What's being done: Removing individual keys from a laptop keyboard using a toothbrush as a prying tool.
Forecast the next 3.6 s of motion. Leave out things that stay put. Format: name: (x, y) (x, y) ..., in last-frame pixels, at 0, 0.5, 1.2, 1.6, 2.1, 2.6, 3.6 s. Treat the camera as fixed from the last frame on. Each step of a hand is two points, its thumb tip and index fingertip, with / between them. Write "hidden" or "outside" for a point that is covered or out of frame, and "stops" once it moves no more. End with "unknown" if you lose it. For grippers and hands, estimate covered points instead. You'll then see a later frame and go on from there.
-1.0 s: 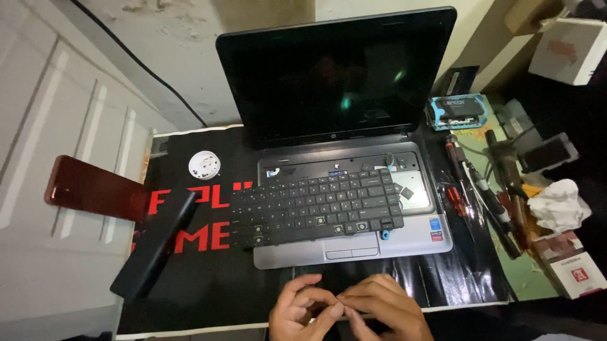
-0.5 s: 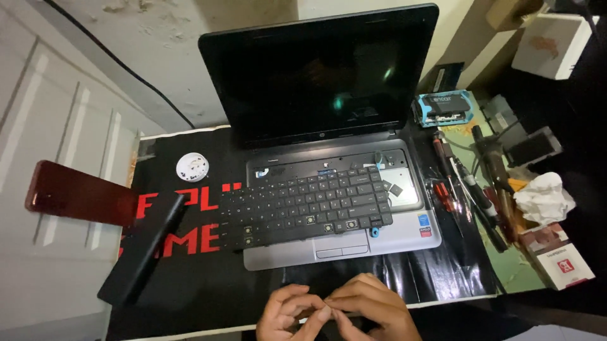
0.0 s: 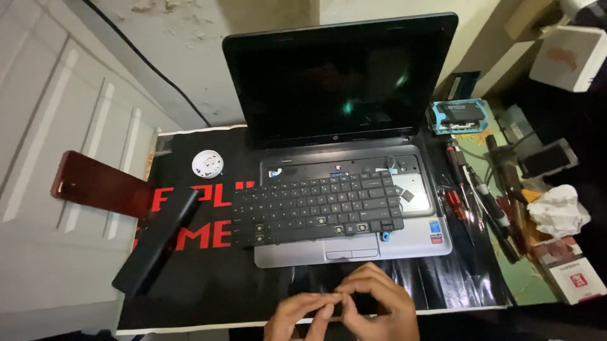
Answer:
black laptop keyboard: (318, 209) (318, 209) (318, 209) (318, 209) (320, 213) (297, 206) (275, 139)
blue toothbrush: (385, 235) (385, 235) (385, 235) (385, 235) (385, 235) (385, 235) (434, 123)
left hand: (329, 304)/(318, 298) (233, 263)/(221, 253) (237, 263)/(226, 257) (248, 267)/(234, 252) (325, 264)/(351, 258) (304, 221)/(310, 214) (307, 157)/(326, 167)
right hand: (339, 289)/(336, 294) (212, 167)/(219, 171) (232, 179)/(246, 181) (410, 207)/(413, 192) (399, 207)/(395, 196) (415, 212)/(398, 189) (432, 127)/(430, 121)

